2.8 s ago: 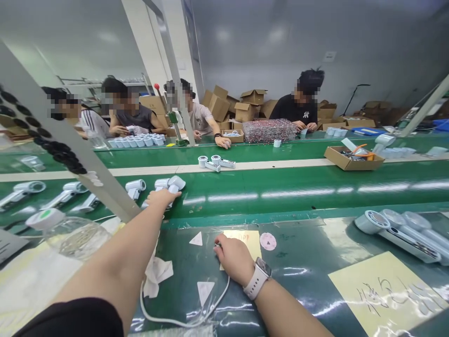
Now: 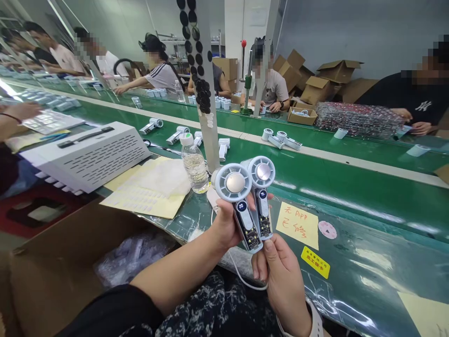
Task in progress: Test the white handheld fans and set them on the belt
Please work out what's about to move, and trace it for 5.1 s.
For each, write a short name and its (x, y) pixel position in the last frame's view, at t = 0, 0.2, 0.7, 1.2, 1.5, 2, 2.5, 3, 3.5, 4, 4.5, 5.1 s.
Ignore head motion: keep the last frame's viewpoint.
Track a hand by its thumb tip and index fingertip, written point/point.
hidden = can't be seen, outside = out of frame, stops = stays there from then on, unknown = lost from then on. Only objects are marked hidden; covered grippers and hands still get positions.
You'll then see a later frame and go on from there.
white handheld fan: (239, 204) (233, 200) (183, 221) (206, 224) (219, 228) (203, 232) (228, 234) (244, 212) (248, 213) (243, 213) (247, 214) (247, 213)
white handheld fan: (262, 195) (257, 194) (204, 211) (214, 226) (224, 241) (220, 232) (219, 193) (304, 231) (296, 233) (288, 234) (288, 234) (298, 233)
white charging cable: (249, 286) (249, 284) (224, 220) stops
white wiping cloth: hidden hidden (225, 208) (240, 211) (246, 217) (258, 201) (243, 202) (226, 203) stops
left hand: (219, 201)/(253, 212) (214, 192)/(244, 203) (168, 219)/(195, 227) (190, 207)/(216, 232) (205, 211)/(227, 238) (191, 211)/(214, 238) (210, 257)/(221, 222) (252, 236)/(254, 214) (254, 236)/(257, 214) (251, 230)/(252, 214) (255, 233)/(252, 220) (254, 232)/(256, 215)
right hand: (266, 235)/(259, 253) (262, 240)/(257, 259) (232, 206)/(231, 204) (237, 200)/(239, 183) (236, 210)/(237, 200) (255, 188)/(251, 191) (228, 246)/(224, 218) (284, 243)/(279, 228) (282, 248)/(279, 240) (281, 243)/(272, 234) (283, 244)/(275, 241) (289, 239)/(278, 235)

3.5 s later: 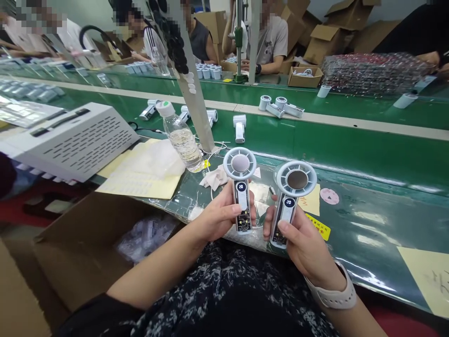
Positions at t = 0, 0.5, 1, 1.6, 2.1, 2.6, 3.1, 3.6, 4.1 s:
white handheld fan: (241, 185) (236, 186) (240, 187) (240, 186) (246, 190) (250, 193) (260, 201) (252, 201) (256, 203)
white handheld fan: (290, 198) (286, 203) (285, 204) (290, 201) (292, 200) (283, 210) (296, 208) (303, 219) (300, 214)
left hand: (246, 207)/(251, 186) (245, 203)/(246, 186) (248, 204)/(246, 192) (247, 204)/(251, 187) (255, 211)/(253, 193) (263, 219)/(253, 192) (256, 216)/(259, 194) (250, 203)/(261, 202) (255, 213)/(262, 194)
right hand: (278, 217)/(275, 210) (277, 212)/(268, 205) (279, 214)/(271, 212) (286, 208)/(275, 205) (301, 200)/(279, 208) (291, 204)/(275, 205) (303, 203)/(286, 202) (311, 204)/(293, 209) (313, 204)/(297, 198)

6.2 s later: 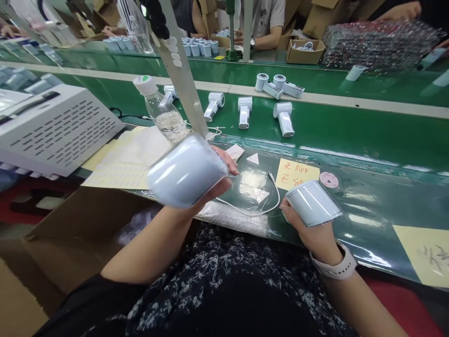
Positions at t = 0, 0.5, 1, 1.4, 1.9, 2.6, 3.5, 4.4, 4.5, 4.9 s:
white handheld fan: (188, 173) (264, 197) (226, 178) (266, 188) (262, 193) (261, 193) (338, 190) (442, 182) (442, 181) (437, 187)
white handheld fan: hidden (328, 203) (429, 217) (315, 200) (297, 204) (293, 204) (406, 180) outside outside outside
white handheld fan: (283, 119) (283, 119) (283, 119) (283, 119) (283, 119) (283, 119) (283, 119) (283, 119) (283, 119) (327, 99)
left hand: (232, 187)/(227, 170) (265, 205)/(254, 201) (269, 196)/(261, 185) (236, 163)/(273, 172) (224, 161)/(274, 173) (230, 160)/(274, 175) (269, 165)/(267, 152) (260, 170)/(258, 161) (260, 171)/(259, 162) (262, 176)/(264, 168)

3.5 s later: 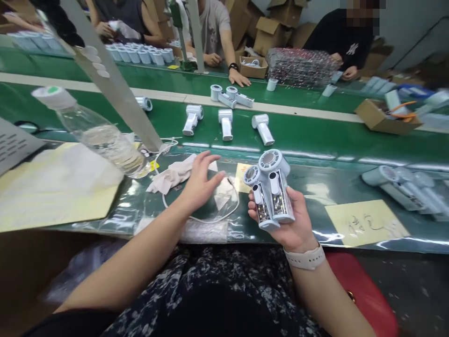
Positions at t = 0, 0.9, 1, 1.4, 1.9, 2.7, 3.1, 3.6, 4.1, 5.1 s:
white handheld fan: (258, 195) (349, 171) (348, 171) (344, 174) stops
white handheld fan: (276, 185) (371, 167) (370, 165) (360, 172) (360, 172) (360, 172) (360, 172) hidden hidden hidden
white handheld fan: (263, 128) (263, 128) (263, 128) (266, 127) (226, 136) (204, 184) (180, 171) (175, 170) (169, 173) (178, 176)
white handheld fan: (225, 124) (225, 124) (225, 124) (225, 124) (211, 136) (207, 178) (194, 164) (184, 161) (181, 162) (186, 167)
white charging cable: (208, 221) (208, 221) (208, 221) (208, 221) (208, 221) (210, 222) (204, 253) (192, 260) (194, 253) (201, 236)
left hand: (223, 175)/(221, 162) (219, 180)/(217, 170) (219, 181)/(218, 172) (220, 185)/(222, 177) (219, 173)/(218, 166) (205, 171)/(220, 179) (158, 156)/(195, 167) (151, 162)/(193, 173) (143, 159)/(188, 174) (151, 163)/(197, 177)
right hand: (286, 184)/(260, 188) (367, 180)/(377, 176) (364, 177)/(382, 173) (260, 141)/(264, 136) (225, 147)/(229, 153) (227, 186)/(223, 186) (205, 212)/(209, 217) (199, 203)/(205, 217) (206, 199)/(211, 214) (229, 183)/(231, 176)

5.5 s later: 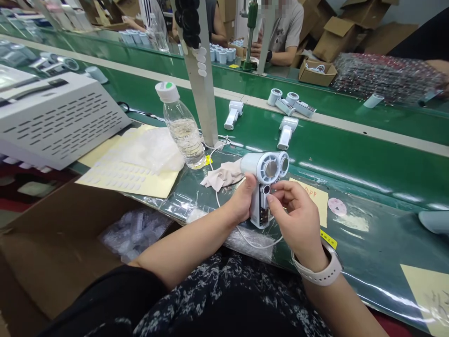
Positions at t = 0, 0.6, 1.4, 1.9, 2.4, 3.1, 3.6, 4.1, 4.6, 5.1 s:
white handheld fan: (260, 185) (263, 186) (263, 187) (264, 190) (264, 189) (259, 186) (260, 187) (287, 206) (263, 202) (274, 202)
white handheld fan: (279, 173) (279, 167) (281, 166) (287, 176) (285, 175) (284, 188) (283, 191) (314, 203) (318, 229) (320, 233)
left hand: (246, 173)/(279, 176) (254, 180)/(279, 188) (258, 183)/(282, 188) (248, 169)/(283, 186) (251, 172)/(282, 187) (243, 160)/(273, 190) (249, 159)/(267, 192) (291, 212)/(300, 210) (261, 189)/(283, 197) (286, 240)/(276, 212)
right hand: (267, 197)/(269, 191) (269, 196)/(270, 198) (268, 194)/(274, 200) (270, 194)/(275, 203) (267, 190)/(274, 200) (281, 204)/(279, 204) unknown

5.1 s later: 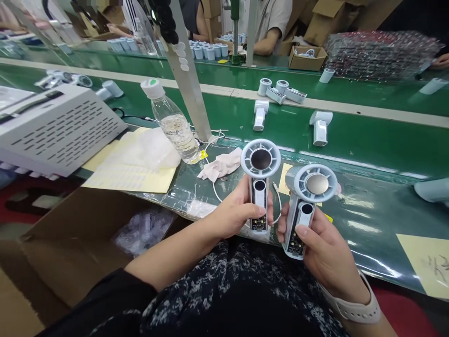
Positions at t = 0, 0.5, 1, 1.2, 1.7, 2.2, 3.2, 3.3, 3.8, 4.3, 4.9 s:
white handheld fan: (260, 182) (261, 183) (259, 182) (259, 185) (259, 186) (258, 189) (267, 203) (271, 202) (278, 205) (274, 203) (277, 204)
white handheld fan: (305, 206) (301, 203) (300, 206) (301, 209) (300, 208) (304, 206) (315, 217) (317, 215) (312, 213) (305, 214) (312, 215)
left hand: (272, 213)/(264, 192) (274, 207)/(267, 189) (271, 197)/(264, 187) (271, 202)/(265, 190) (271, 199)/(265, 188) (274, 202)/(259, 184) (268, 192)/(276, 207) (270, 202)/(277, 195) (275, 215)/(270, 195) (274, 207)/(265, 199) (275, 222)/(271, 200)
right hand: (295, 221)/(287, 212) (296, 217)/(284, 210) (297, 212)/(283, 213) (297, 217)/(284, 214) (296, 214)/(283, 213) (308, 207)/(293, 206) (322, 200)/(300, 215) (331, 201)/(305, 208) (315, 201)/(307, 188) (308, 204)/(300, 193) (307, 220)/(311, 199)

